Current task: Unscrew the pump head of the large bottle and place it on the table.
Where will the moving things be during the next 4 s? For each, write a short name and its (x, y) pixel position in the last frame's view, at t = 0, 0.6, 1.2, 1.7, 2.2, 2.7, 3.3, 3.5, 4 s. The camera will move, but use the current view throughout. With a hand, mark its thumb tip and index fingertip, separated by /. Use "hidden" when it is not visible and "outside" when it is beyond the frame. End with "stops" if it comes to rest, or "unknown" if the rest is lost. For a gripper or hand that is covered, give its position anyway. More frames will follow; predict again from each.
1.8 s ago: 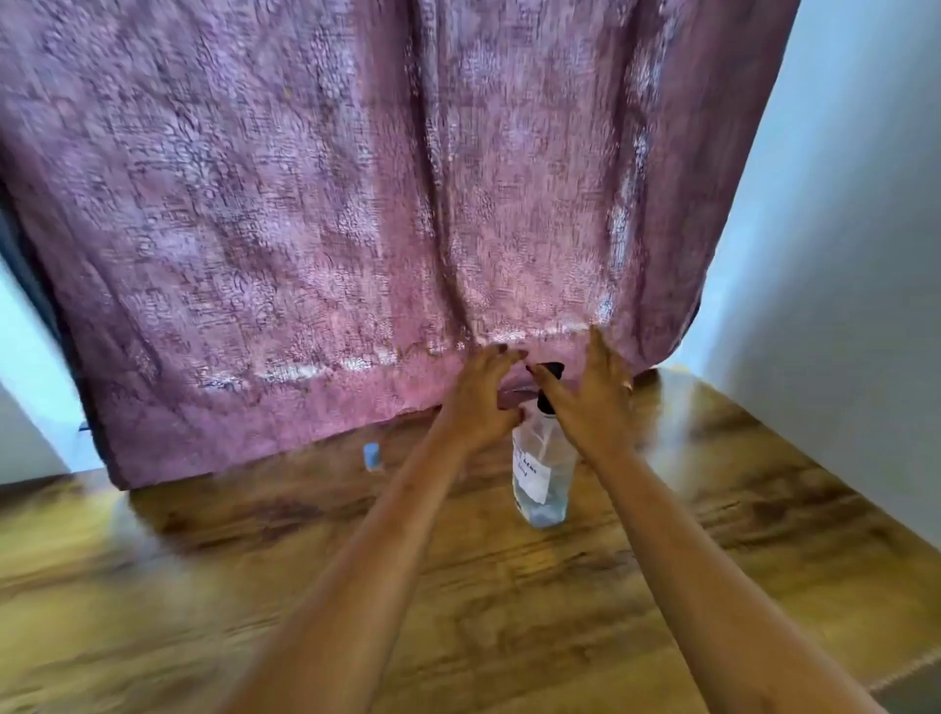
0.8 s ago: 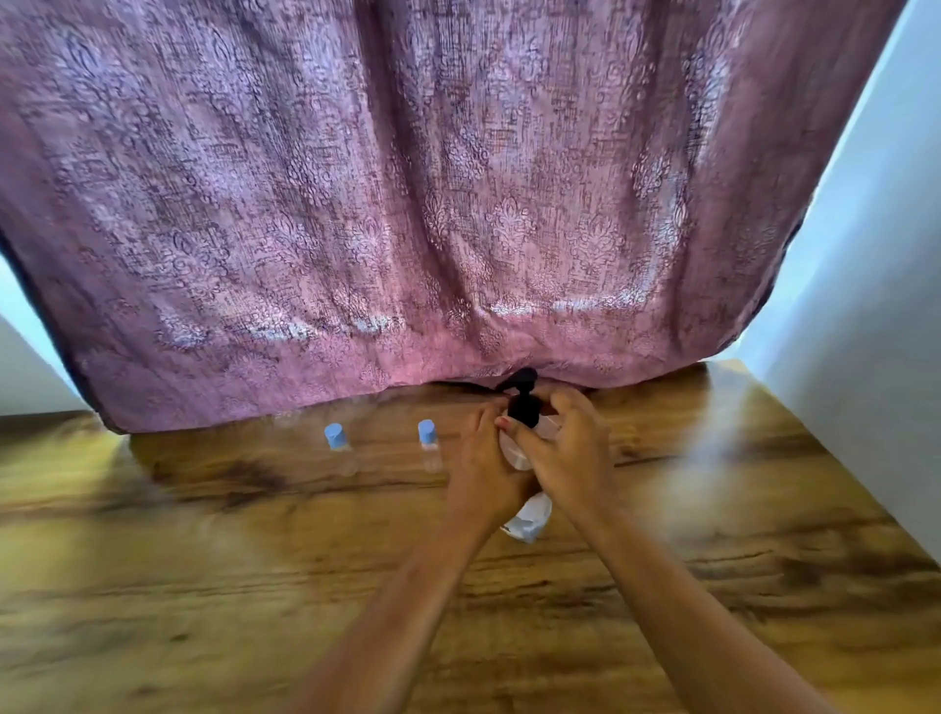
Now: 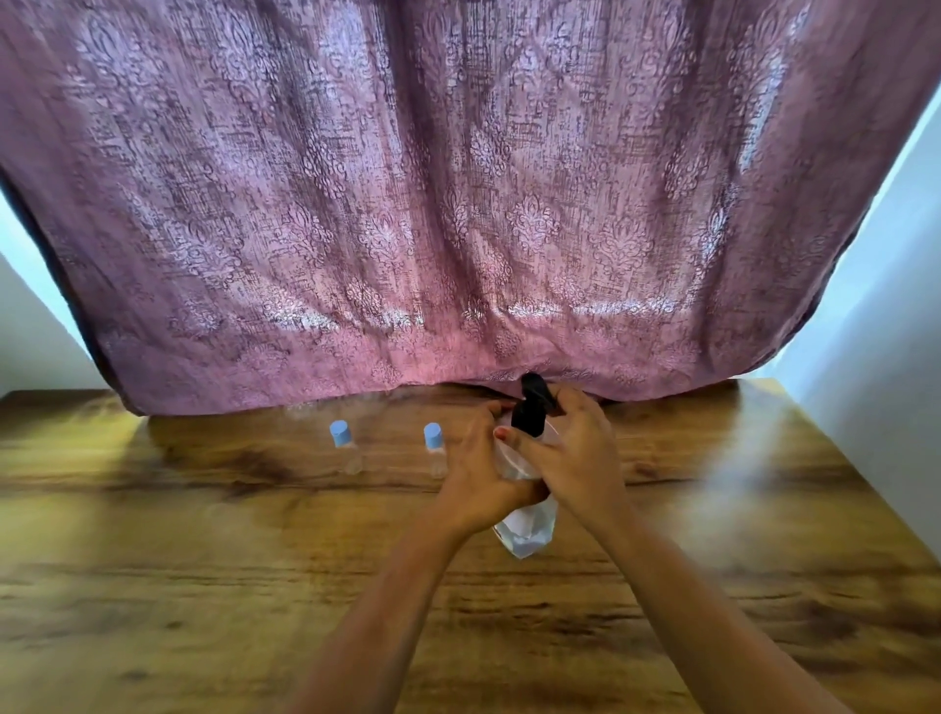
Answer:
large clear bottle with white label: (525, 492) (522, 477) (520, 488) (522, 502) (506, 544) (496, 615) (500, 642) (499, 639) (493, 659)
black pump head with tube: (531, 405) (527, 390) (529, 389) (528, 405) (517, 434) (509, 484) (516, 485) (521, 474) (592, 447)
left hand: (551, 486)/(522, 414) (548, 467)/(513, 400) (549, 470)/(513, 411) (551, 493)/(523, 410) (526, 521)/(509, 448) (551, 538)/(492, 465) (559, 581)/(490, 468) (552, 565)/(504, 486) (545, 609)/(506, 495)
right hand: (496, 422)/(528, 398) (515, 415)/(516, 387) (490, 412)/(513, 385) (497, 435)/(516, 381) (500, 457)/(514, 405) (481, 479)/(518, 466) (483, 496)/(520, 454) (522, 475)/(525, 449) (585, 425)/(569, 427)

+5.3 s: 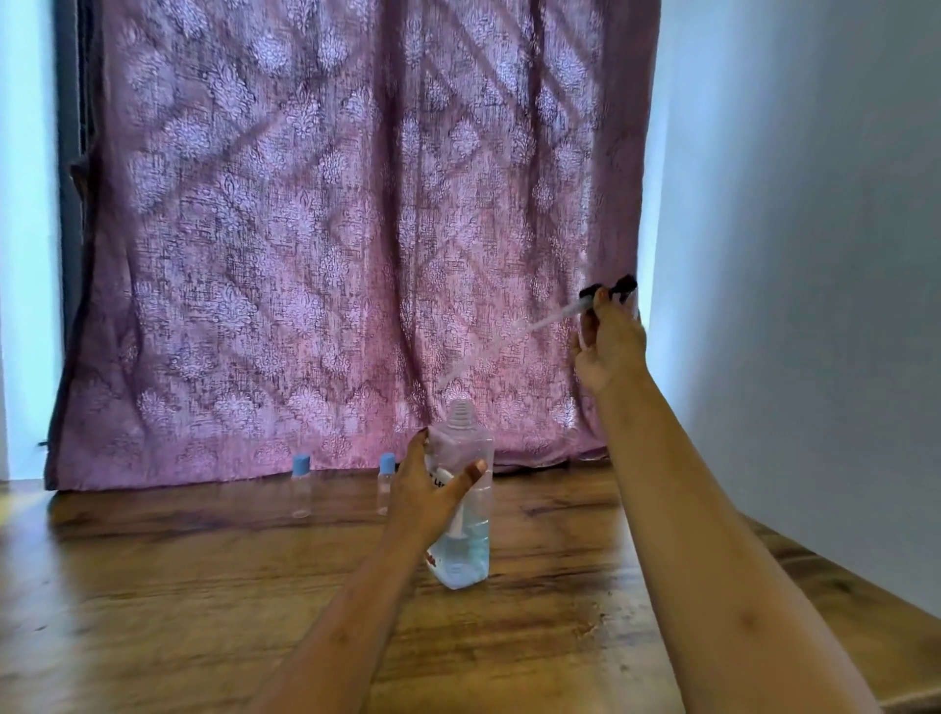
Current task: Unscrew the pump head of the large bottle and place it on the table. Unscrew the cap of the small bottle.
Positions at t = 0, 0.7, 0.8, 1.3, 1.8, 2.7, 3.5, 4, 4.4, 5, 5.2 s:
large clear bottle with white label: (462, 501) (447, 497) (446, 493) (452, 495) (478, 485) (481, 475) stops
black pump head with tube: (603, 293) (520, 507) (507, 510) (504, 526) stops
small clear bottle: (385, 495) (385, 495) (385, 495) (385, 495) (385, 495) (386, 494) (392, 536) (384, 568) stops
small blue cap: (388, 464) (388, 464) (388, 464) (388, 464) (388, 464) (388, 463) (392, 494) (385, 520) (384, 527) (394, 521) (390, 519)
left hand: (484, 464)/(440, 431) (472, 460)/(450, 428) (470, 459)/(449, 436) (480, 457)/(438, 430) (500, 464)/(459, 430) (350, 492)/(352, 468) (400, 560)/(397, 507) (389, 589)/(394, 533) (392, 593)/(392, 533) (393, 597)/(395, 551) (395, 598)/(397, 551)
right hand: (593, 293)/(594, 293) (514, 498)/(524, 508) (499, 499)/(515, 511) (496, 481)/(504, 492) (457, 515)/(482, 461) (371, 480)/(403, 466) (373, 504)/(386, 491) (372, 524)/(372, 521) (385, 537)/(350, 514) (364, 521)/(378, 503) (369, 526)/(371, 511)

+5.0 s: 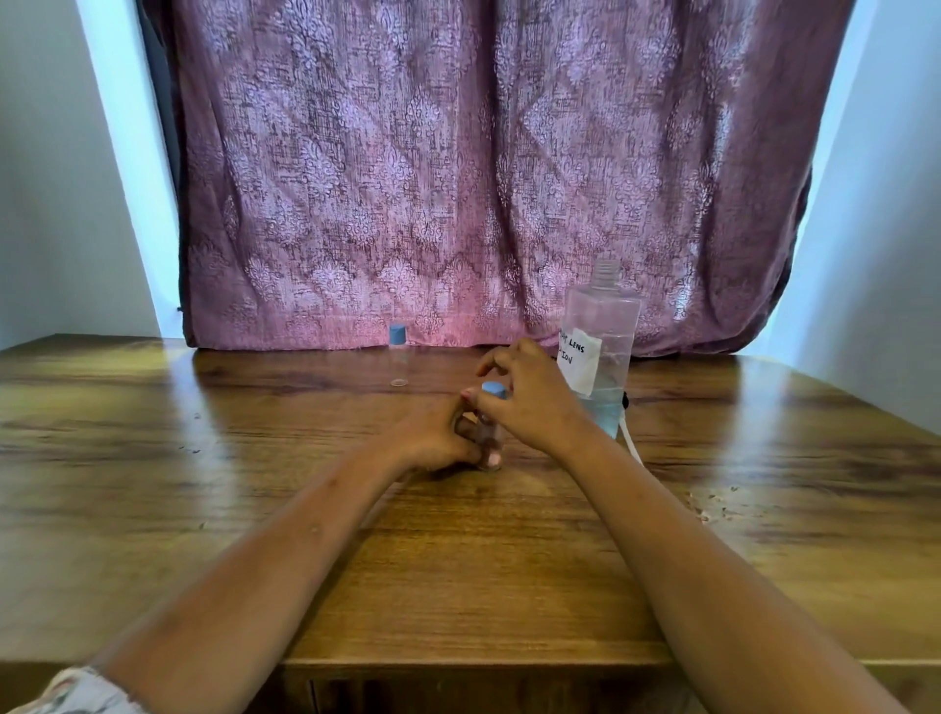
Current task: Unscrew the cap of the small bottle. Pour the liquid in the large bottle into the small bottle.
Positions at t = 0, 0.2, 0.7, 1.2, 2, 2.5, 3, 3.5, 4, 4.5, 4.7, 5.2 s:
large clear bottle with white label: (597, 349) (597, 349) (597, 349) (597, 349) (597, 349) (585, 356) (552, 353) (565, 374) stops
small clear bottle: (490, 440) (488, 440) (487, 437) (485, 427) (484, 428) (473, 419) (464, 413) stops
small blue cap: (494, 392) (490, 389) (490, 392) (560, 436) (595, 477) (595, 477) (595, 477) (595, 477) (595, 477) (595, 477) hidden hidden
left hand: (493, 463)/(495, 421) (495, 464)/(496, 422) (491, 462)/(489, 429) (490, 461)/(495, 420) (488, 442)/(463, 335) (481, 426)/(455, 335) (475, 419)/(463, 379) (467, 429)/(462, 393) (461, 425)/(465, 392) stops
right hand: (464, 389)/(477, 373) (470, 393)/(471, 379) (467, 407)/(486, 389) (540, 436)/(532, 414) (601, 398)/(628, 377) (553, 339)/(615, 307) (519, 356)/(562, 299) (540, 388)/(544, 322) (541, 389)/(535, 326) (545, 402)/(530, 339) (541, 401)/(528, 337) (548, 406)/(528, 344)

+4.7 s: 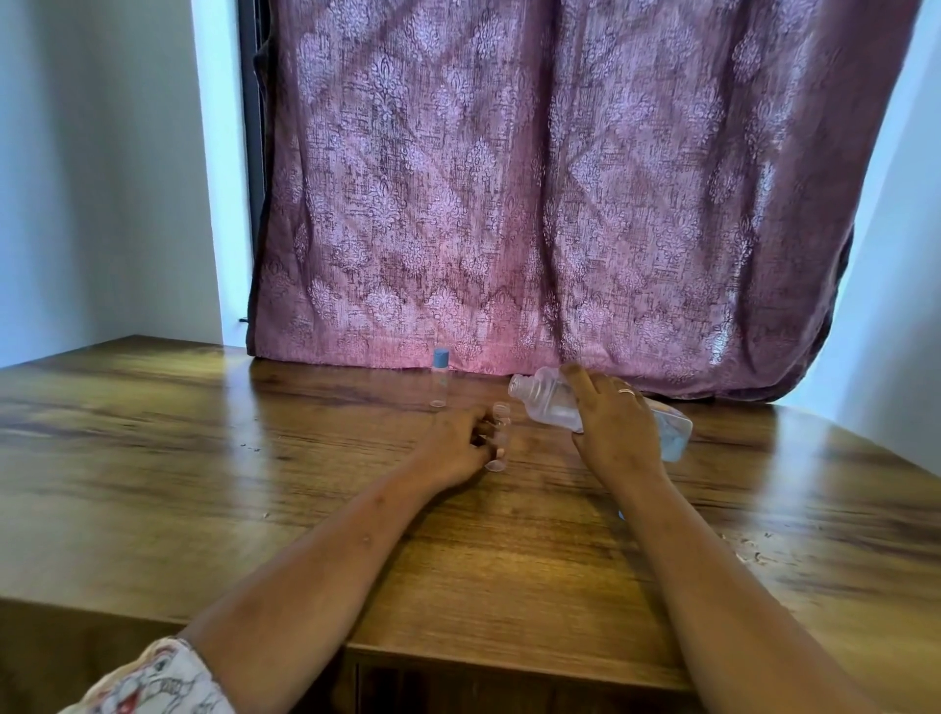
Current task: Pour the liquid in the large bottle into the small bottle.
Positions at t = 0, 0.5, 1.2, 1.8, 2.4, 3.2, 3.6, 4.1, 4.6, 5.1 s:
right hand: (578, 431)/(569, 369) (584, 436)/(568, 376) (589, 427)/(563, 374) (587, 433)/(563, 377) (589, 428)/(565, 374) (592, 425)/(564, 373) (594, 424)/(566, 374) stops

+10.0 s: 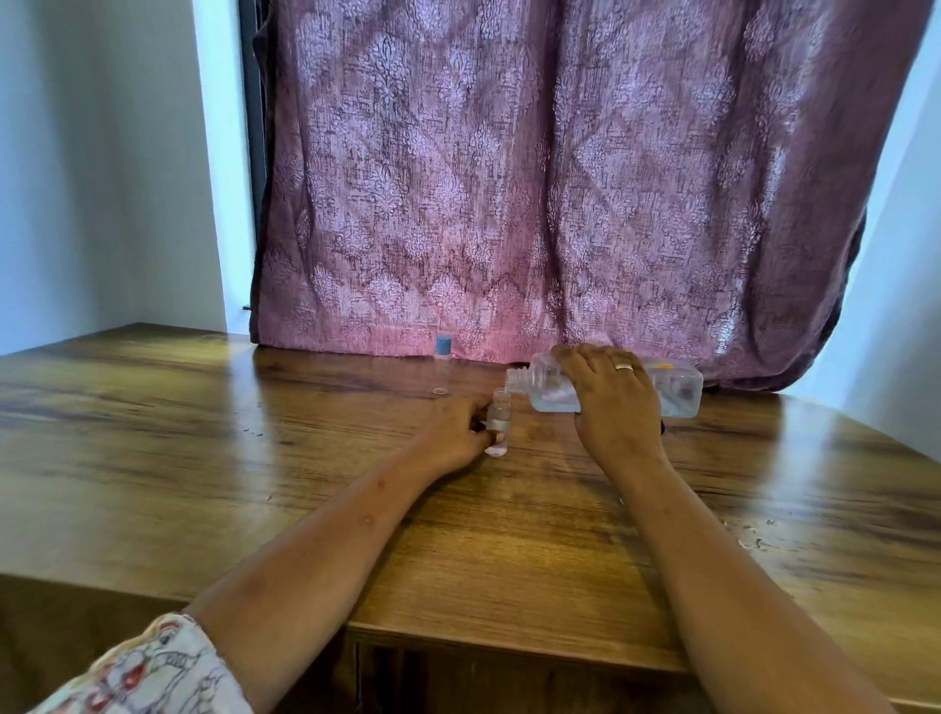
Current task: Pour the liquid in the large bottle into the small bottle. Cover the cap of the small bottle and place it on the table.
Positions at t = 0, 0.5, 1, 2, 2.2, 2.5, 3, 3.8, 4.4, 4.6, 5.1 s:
large clear bottle with white label: (607, 386) (608, 387) (608, 387) (608, 386) (608, 386) (608, 386) (609, 385) (612, 382) (629, 375) (624, 383) (619, 385)
left hand: (503, 434)/(504, 411) (503, 433)/(505, 410) (504, 435)/(506, 410) (504, 433)/(504, 410) (504, 435)/(503, 409) (504, 433)/(504, 406) (504, 434)/(504, 405) (503, 436)/(505, 412) (506, 431)/(496, 387) stops
right hand: (601, 409)/(567, 358) (599, 407)/(567, 357) (597, 405)/(566, 355) (600, 402)/(568, 356) (598, 402)/(567, 356) (598, 401)/(568, 357) (598, 399)/(568, 356) (587, 387)/(592, 323) (604, 356)/(666, 325) (601, 363)/(656, 332) (626, 393)/(674, 378)

